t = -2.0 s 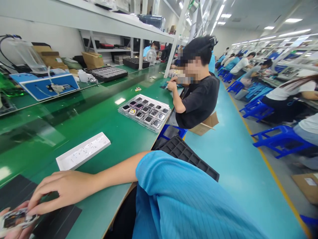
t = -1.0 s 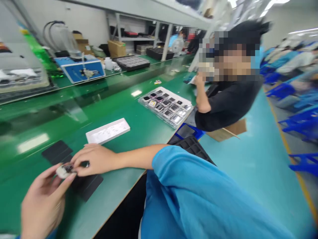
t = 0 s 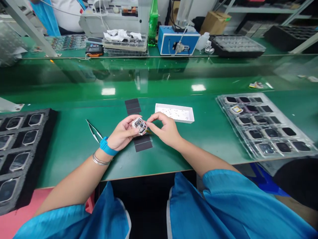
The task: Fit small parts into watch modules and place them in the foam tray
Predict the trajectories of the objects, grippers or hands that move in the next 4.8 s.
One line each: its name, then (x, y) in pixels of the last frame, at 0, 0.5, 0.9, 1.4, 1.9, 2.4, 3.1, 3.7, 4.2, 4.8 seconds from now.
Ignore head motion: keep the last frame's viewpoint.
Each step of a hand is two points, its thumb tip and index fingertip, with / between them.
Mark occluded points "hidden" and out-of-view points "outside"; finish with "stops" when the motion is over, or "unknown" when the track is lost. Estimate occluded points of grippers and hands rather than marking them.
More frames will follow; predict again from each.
white watch module with yellow battery: (140, 125) (142, 126) (135, 124) (142, 130) (144, 130) (131, 122) (135, 126) (135, 126) (138, 131) (138, 132)
left hand: (142, 130)/(141, 118) (145, 131)/(142, 118) (136, 127)/(136, 114) (141, 132)/(143, 121) (146, 132)/(148, 123) (134, 120)/(135, 116) (136, 121)/(137, 119) (136, 122)/(138, 118) (143, 126)/(142, 123) (144, 126)/(143, 125)
right hand: (148, 123)/(148, 124) (147, 125)/(147, 128) (144, 135)/(142, 125) (149, 126)/(147, 122) (147, 124)/(144, 120) (144, 126)/(143, 126) (144, 130)/(143, 131) (143, 130)/(144, 132) (141, 131)/(145, 130) (142, 132)/(144, 128)

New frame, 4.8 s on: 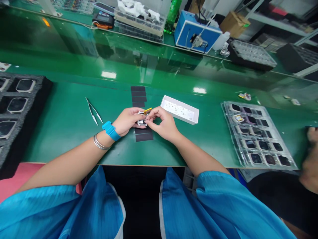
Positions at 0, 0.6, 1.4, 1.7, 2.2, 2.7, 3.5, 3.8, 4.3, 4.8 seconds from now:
white watch module with yellow battery: (142, 121) (144, 120) (144, 116) (145, 116) (147, 114) (44, 86) outside outside outside outside
left hand: (150, 116)/(148, 114) (149, 118)/(151, 113) (145, 114)/(149, 109) (151, 119)/(152, 110) (152, 119)/(153, 111) (58, 95)/(24, 60) outside outside outside outside
right hand: (146, 122)/(150, 119) (151, 113)/(152, 112) (147, 119)/(144, 121) (146, 122)/(147, 107) (145, 120)/(145, 108) (150, 111)/(154, 104) (151, 112)/(153, 108) stops

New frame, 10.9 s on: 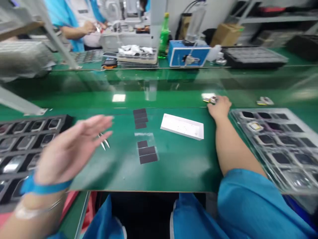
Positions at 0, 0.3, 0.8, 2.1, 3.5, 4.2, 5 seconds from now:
white watch module with yellow battery: (212, 100) (209, 102) (214, 92) (147, 133) (145, 131) (146, 136) (140, 129)
left hand: (97, 122)/(113, 119) (134, 118)/(148, 119) (128, 124)/(119, 135) (148, 135)/(152, 126) (148, 139)/(142, 122) (147, 141)/(146, 129) (141, 131)/(142, 124)
right hand: (209, 103)/(213, 96) (206, 104)/(205, 101) (210, 96)/(207, 93) (151, 134)/(150, 134) (165, 125)/(163, 127) (151, 135)/(151, 130) (145, 142)/(144, 131)

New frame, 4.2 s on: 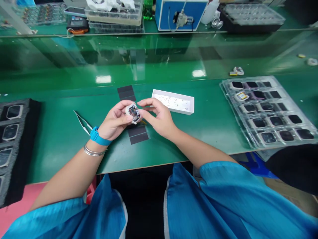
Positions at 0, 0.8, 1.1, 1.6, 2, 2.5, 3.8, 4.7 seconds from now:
white watch module with yellow battery: (133, 114) (127, 107) (128, 109) (137, 116) (138, 118) (138, 121) (123, 115) (131, 119)
left hand: (135, 118)/(133, 105) (126, 108)/(128, 100) (128, 108)/(129, 101) (137, 117)/(140, 110) (137, 117)/(141, 111) (141, 118)/(144, 114) (127, 111)/(130, 109) (138, 114)/(138, 114)
right hand: (139, 111)/(139, 107) (133, 121)/(132, 110) (141, 113)/(138, 109) (140, 111)/(137, 107) (139, 111)/(137, 107) (139, 113)/(137, 111) (135, 123)/(135, 124) (135, 119)/(140, 114)

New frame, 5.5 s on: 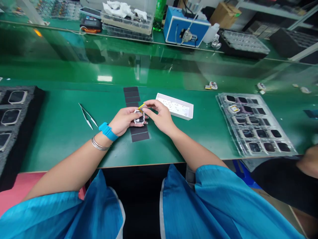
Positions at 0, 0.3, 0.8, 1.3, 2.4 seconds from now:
white watch module with yellow battery: (140, 118) (141, 117) (140, 113) (140, 111) (129, 103)
left hand: (144, 114)/(145, 112) (145, 119)/(147, 111) (138, 112)/(144, 107) (143, 113)/(145, 105) (138, 109)/(131, 94)
right hand: (143, 109)/(144, 105) (144, 108)/(145, 108) (142, 112)/(138, 111) (141, 115)/(140, 101) (144, 111)/(143, 102)

